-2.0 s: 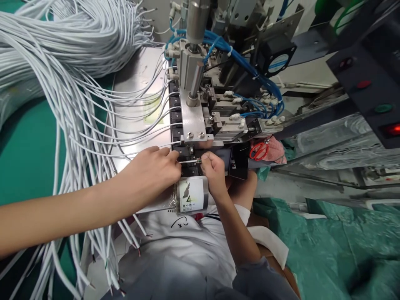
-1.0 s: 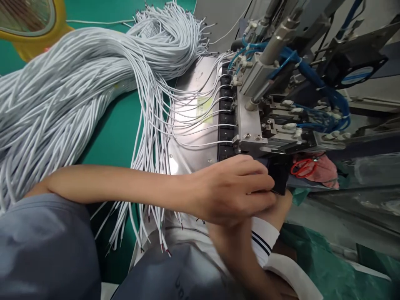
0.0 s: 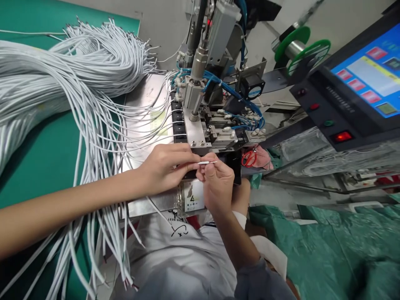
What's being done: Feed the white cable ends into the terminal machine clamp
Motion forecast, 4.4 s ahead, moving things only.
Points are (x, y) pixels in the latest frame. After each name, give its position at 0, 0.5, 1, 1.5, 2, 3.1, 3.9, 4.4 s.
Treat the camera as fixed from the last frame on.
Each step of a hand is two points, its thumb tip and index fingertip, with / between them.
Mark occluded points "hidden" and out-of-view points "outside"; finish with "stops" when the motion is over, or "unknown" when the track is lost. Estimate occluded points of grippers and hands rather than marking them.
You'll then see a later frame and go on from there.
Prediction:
white cable: (202, 163) (202, 166) (203, 165) (200, 166) (197, 166) (199, 165) (191, 166) (192, 166)
left hand: (196, 163)/(201, 166) (196, 167)/(201, 171) (194, 169)/(199, 171) (191, 167)/(194, 169) (182, 169)/(185, 170) (185, 168)/(193, 164) (174, 168)/(174, 175) (175, 167)/(174, 174)
right hand: (207, 162)/(198, 161) (205, 163)/(199, 165) (204, 164)/(199, 167) (204, 166)/(205, 178) (207, 162)/(204, 172) (203, 160)/(202, 164) (201, 160)/(202, 170) (200, 159)/(202, 169)

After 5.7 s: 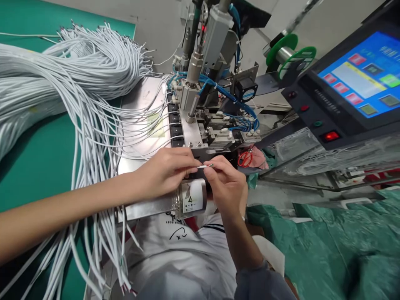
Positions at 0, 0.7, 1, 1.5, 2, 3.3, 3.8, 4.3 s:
white cable: (202, 167) (200, 170) (200, 169) (198, 169) (194, 168) (184, 162) hidden hidden
white cable: hidden hidden hidden hidden hidden hidden (124, 222) (151, 165)
left hand: (193, 168)/(203, 172) (195, 172)/(199, 178) (194, 171)/(198, 176) (192, 169)/(192, 173) (178, 172)/(185, 172) (173, 168)/(169, 170) (167, 156)/(170, 162) (204, 181)/(204, 177)
right hand: (206, 167)/(202, 166) (204, 169)/(200, 171) (203, 168)/(200, 172) (201, 166)/(200, 176) (203, 164)/(201, 172) (212, 170)/(208, 178) (122, 229)/(121, 232) unknown

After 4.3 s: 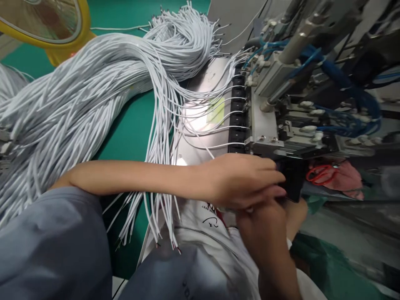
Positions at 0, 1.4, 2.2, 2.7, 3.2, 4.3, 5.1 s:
white cable: (210, 153) (264, 166) (266, 169) (267, 170) (265, 170) (253, 168) (245, 167)
left hand: (277, 190)/(272, 185) (255, 165)/(255, 171) (259, 167)/(255, 174) (262, 170)/(255, 175) (260, 166)/(252, 172) (241, 167)/(248, 168) (225, 167)/(225, 168)

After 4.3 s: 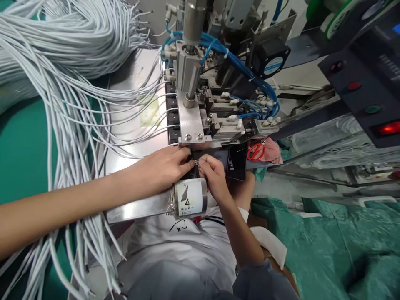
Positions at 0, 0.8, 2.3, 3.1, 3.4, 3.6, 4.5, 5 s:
white cable: (196, 162) (185, 164) hidden hidden hidden hidden (149, 133) (149, 133)
white cable: hidden hidden (200, 174) (198, 170) (195, 165) (193, 167) (196, 161) (196, 161)
left hand: (182, 165)/(191, 164) (165, 170)/(166, 170) (189, 171)/(199, 177) (191, 172)/(193, 179) (186, 168)/(186, 171) (185, 166)/(187, 169) (179, 166)/(192, 163) (179, 166)/(191, 163)
right hand: (199, 158)/(202, 168) (207, 154)/(206, 165) (203, 174)/(200, 170) (199, 167)/(193, 170) (200, 166)/(195, 175) (198, 164)/(201, 183) (201, 158)/(202, 168) (200, 156)/(200, 162)

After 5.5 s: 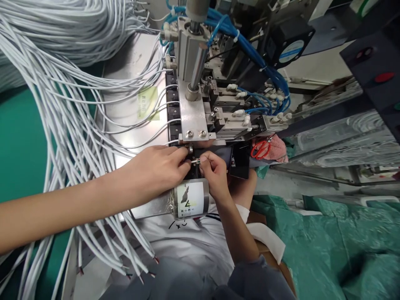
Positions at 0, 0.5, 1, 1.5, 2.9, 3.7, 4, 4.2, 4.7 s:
white cable: (194, 162) (172, 141) (156, 131) stops
white cable: hidden hidden (124, 242) (203, 203) (194, 189) (199, 163) stops
left hand: (174, 168)/(180, 166) (162, 156)/(166, 149) (183, 171)/(177, 175) (201, 188)/(210, 181) (193, 179)/(192, 187) (184, 167)/(194, 163) (180, 165)/(194, 163) (178, 164)/(193, 162) (174, 163)/(193, 161)
right hand: (200, 155)/(202, 166) (186, 211)/(182, 212) (140, 239)/(132, 228) (210, 192)/(217, 179) (205, 176)/(201, 186) (202, 160)/(202, 166) stops

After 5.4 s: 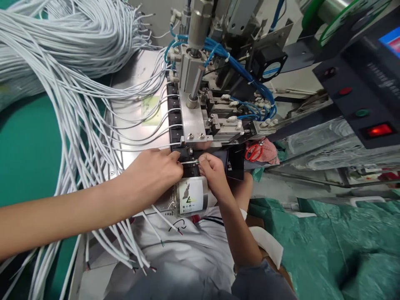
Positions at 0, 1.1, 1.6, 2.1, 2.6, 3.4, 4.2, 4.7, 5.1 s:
white cable: (189, 163) (157, 133) (157, 133) (157, 133) (157, 133) (157, 133) (157, 133) hidden hidden
white cable: hidden (206, 183) (205, 184) (206, 182) (198, 164) (197, 161) (195, 162) (176, 143) (154, 153)
left hand: (162, 168)/(169, 171) (197, 180)/(204, 184) (194, 183)/(201, 188) (191, 182)/(199, 182) (188, 171)/(186, 174) (181, 167)/(192, 164) (176, 168)/(187, 165) (161, 150)/(165, 155) (196, 181)/(197, 177)
right hand: (201, 156)/(203, 166) (209, 181)/(205, 180) (209, 183)/(205, 187) (209, 181)/(206, 187) (208, 166)/(203, 171) (200, 158)/(202, 168) (199, 156)/(202, 167) (198, 202)/(196, 202) (178, 208)/(174, 209)

